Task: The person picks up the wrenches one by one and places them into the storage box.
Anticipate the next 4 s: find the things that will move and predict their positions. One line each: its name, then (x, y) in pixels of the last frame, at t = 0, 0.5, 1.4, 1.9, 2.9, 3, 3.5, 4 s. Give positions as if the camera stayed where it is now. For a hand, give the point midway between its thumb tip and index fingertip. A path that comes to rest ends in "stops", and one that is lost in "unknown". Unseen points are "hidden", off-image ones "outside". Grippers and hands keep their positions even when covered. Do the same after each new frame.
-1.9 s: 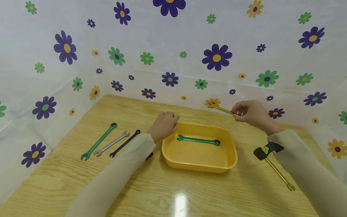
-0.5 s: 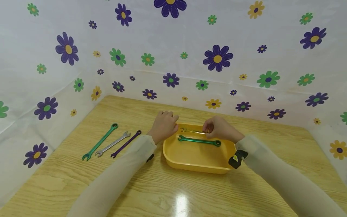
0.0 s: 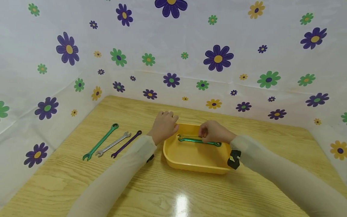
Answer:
small gold wrench: (196, 138) (192, 140) (193, 144) stops
right hand: (195, 137) (190, 138) (188, 142) (189, 143) (189, 142) (189, 142) (190, 142) (188, 139)

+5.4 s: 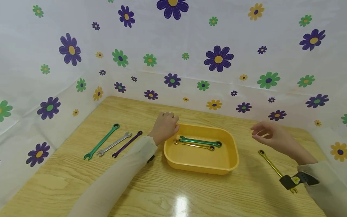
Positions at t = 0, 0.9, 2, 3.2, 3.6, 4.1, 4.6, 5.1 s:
large gold wrench: (277, 171) (277, 171) (277, 171) (277, 169) (277, 169) (277, 169) (277, 169) (279, 164)
right hand: (241, 132) (265, 156) (265, 166) (264, 167) (264, 167) (265, 167) (266, 168) (268, 163)

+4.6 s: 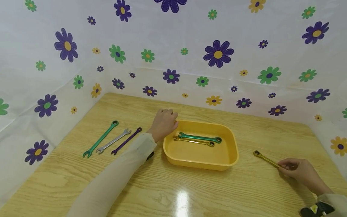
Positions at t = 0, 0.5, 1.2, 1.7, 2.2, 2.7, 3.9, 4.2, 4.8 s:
large gold wrench: (277, 165) (278, 160) (278, 142) (270, 131) (258, 121) (244, 117) (213, 122) (206, 124) (201, 129)
right hand: (266, 164) (267, 160) (269, 142) (263, 132) (252, 124) (237, 120) (208, 123) (202, 125) (198, 130)

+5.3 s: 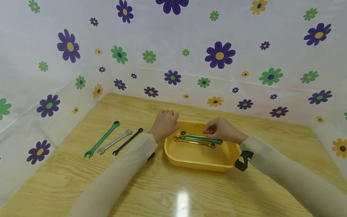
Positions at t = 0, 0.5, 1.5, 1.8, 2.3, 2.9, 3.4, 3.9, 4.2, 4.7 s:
large gold wrench: (202, 135) (201, 139) (196, 141) (195, 141) (194, 141) (193, 142) (194, 144) stops
right hand: (198, 134) (197, 138) (191, 138) (190, 138) (189, 138) (188, 141) (189, 143) stops

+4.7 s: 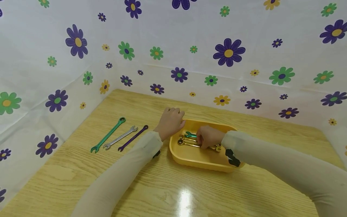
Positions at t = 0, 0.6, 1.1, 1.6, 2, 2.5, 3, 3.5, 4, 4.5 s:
right hand: (195, 144) (195, 143) (194, 139) (198, 132) (209, 124) (225, 119) (231, 122) (226, 125) (225, 128) (226, 128)

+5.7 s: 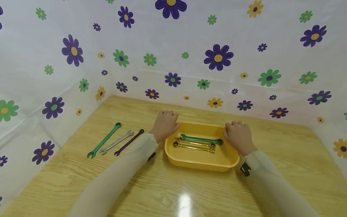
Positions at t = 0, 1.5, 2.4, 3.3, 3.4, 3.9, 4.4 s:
left hand: (172, 120) (175, 118) (147, 117) (130, 131) (130, 132) (129, 137) (127, 141)

